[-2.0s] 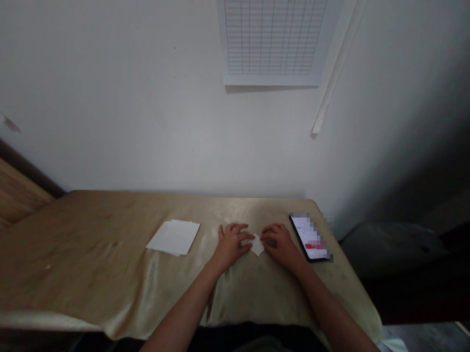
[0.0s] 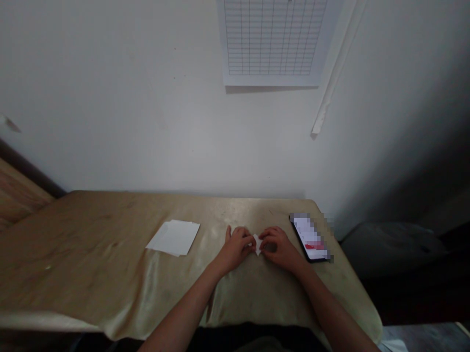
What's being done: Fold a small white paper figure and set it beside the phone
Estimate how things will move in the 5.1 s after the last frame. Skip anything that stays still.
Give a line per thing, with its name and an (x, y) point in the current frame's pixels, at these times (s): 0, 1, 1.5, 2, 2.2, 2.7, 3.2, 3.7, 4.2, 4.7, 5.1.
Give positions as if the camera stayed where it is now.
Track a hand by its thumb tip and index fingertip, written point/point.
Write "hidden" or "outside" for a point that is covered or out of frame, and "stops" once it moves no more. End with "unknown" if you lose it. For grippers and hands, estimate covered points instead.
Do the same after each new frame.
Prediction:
left hand: (253, 248)/(255, 248) (257, 254)/(257, 250) (257, 256)/(258, 251) (257, 253)/(259, 248) (255, 247)/(258, 244) (258, 252)/(256, 240) (252, 245)/(254, 237) stops
right hand: (266, 251)/(262, 251) (264, 253)/(260, 251) (264, 253)/(260, 251) (264, 252)/(260, 249) (261, 251)/(259, 247) (267, 246)/(261, 243) (265, 243)/(260, 235) (261, 240)/(257, 234) (262, 239)/(260, 236) (262, 241)/(259, 238) (258, 240)/(259, 237)

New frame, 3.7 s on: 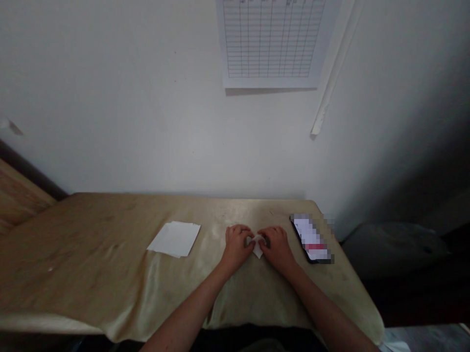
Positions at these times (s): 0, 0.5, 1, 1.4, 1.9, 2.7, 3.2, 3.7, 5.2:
left hand: (254, 242)/(255, 238) (252, 242)/(252, 236) (250, 242)/(254, 236) (253, 241)/(254, 236) (251, 243)/(254, 236) (253, 248)/(254, 237) (254, 251)/(254, 237) (256, 254)/(254, 235) (253, 241)/(253, 233)

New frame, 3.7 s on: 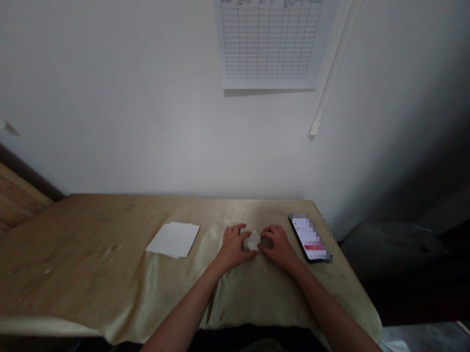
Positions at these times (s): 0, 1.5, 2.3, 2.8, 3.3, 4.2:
left hand: (255, 254)/(253, 236) (252, 241)/(252, 233) (251, 233)/(253, 232) (253, 238)/(252, 238) (254, 239)/(254, 241) (253, 235)/(253, 237)

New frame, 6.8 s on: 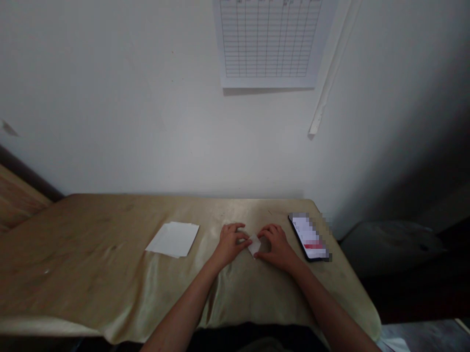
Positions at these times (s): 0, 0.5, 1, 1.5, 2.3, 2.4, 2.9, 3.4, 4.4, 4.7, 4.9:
left hand: (250, 242)/(250, 241) (245, 247)/(250, 243) (249, 245)/(251, 243) (251, 243)/(251, 243) (251, 243)/(250, 241) (251, 243)/(250, 241) (251, 243)/(249, 241) (248, 238)/(247, 232) (256, 245)/(259, 234) stops
right hand: (257, 256)/(258, 239) (262, 241)/(261, 241) (262, 241)/(261, 242) (261, 241)/(260, 242) (253, 247)/(261, 242) (254, 249)/(261, 242) (257, 260)/(260, 241) (260, 247)/(258, 239) stops

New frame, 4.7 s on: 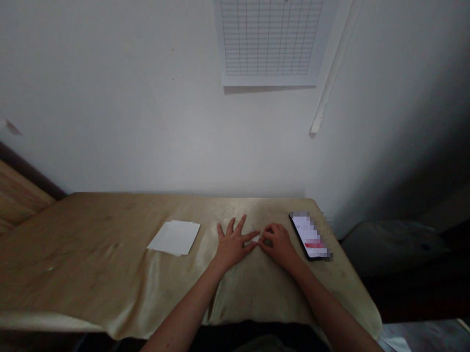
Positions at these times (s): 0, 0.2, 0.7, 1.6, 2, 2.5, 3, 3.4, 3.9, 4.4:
left hand: (257, 244)/(259, 232) (257, 244)/(259, 232) (256, 244)/(258, 230) (255, 244)/(254, 226) (247, 238)/(246, 233) (243, 233)/(242, 233) (240, 234)/(241, 232) (239, 233)/(242, 231) (237, 232)/(241, 228) (251, 245)/(256, 234)

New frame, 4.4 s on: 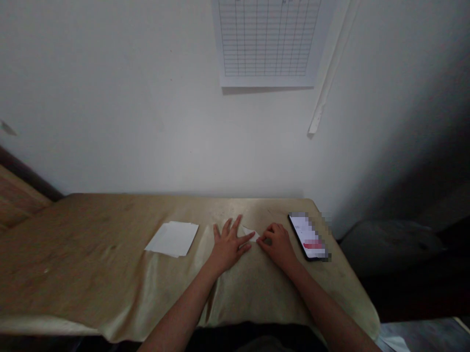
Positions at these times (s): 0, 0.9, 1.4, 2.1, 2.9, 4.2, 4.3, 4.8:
left hand: (249, 246)/(255, 234) (252, 246)/(249, 229) (252, 245)/(247, 228) (251, 245)/(245, 226) (249, 241)/(248, 222) (246, 235)/(246, 224) (245, 234)/(244, 222) (244, 234)/(243, 216)

